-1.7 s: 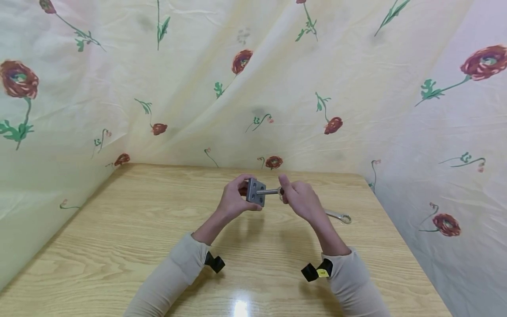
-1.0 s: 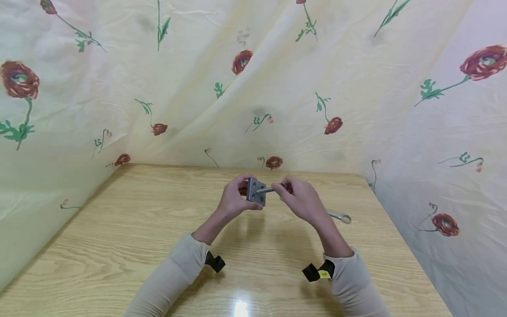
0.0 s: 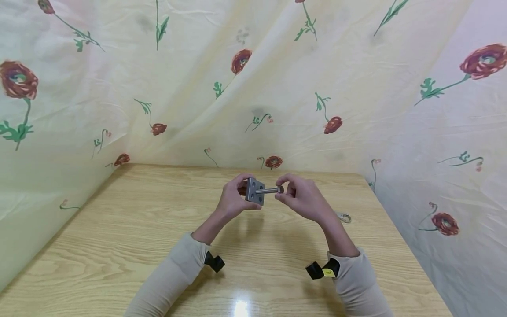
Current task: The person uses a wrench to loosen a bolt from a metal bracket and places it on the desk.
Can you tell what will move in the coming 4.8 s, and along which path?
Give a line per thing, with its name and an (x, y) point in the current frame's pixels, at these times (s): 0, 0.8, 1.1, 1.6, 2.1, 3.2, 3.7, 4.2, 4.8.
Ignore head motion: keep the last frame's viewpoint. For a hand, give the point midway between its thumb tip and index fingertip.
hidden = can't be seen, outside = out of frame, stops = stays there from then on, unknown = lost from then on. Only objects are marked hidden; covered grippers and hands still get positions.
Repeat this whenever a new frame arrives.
gray metal bracket: (255, 192) (254, 192) (254, 192) (254, 192) (255, 193) (249, 187) (227, 184) (208, 182) (211, 189)
long steel bolt: (270, 190) (269, 191) (268, 190) (268, 190) (270, 191) (271, 186) (265, 185) (256, 185) (247, 191)
left hand: (267, 192) (266, 193) (266, 192) (266, 192) (267, 192) (260, 188) (238, 184) (218, 182) (220, 189)
right hand: (284, 192) (289, 190) (285, 190) (284, 191) (284, 193) (286, 188) (281, 185) (270, 185) (261, 191)

